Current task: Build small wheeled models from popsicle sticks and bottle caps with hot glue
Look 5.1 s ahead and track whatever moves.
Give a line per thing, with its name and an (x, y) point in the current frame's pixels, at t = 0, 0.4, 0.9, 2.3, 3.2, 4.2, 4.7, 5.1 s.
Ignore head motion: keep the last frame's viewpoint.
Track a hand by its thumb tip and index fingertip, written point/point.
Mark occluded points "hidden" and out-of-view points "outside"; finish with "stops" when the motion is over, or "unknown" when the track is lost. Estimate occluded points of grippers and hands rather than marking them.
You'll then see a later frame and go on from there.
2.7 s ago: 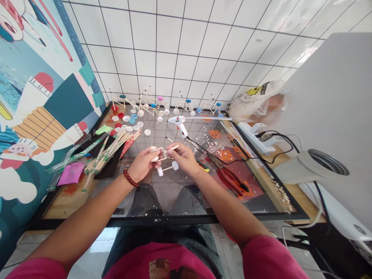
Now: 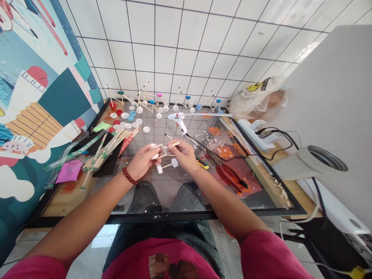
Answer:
left hand: (161, 148)/(160, 152) (161, 149)/(161, 152) (161, 148)/(161, 152) (161, 148)/(161, 151) (162, 153)/(157, 139) (159, 145)/(160, 147) (159, 145)/(160, 151) (159, 146)/(160, 150)

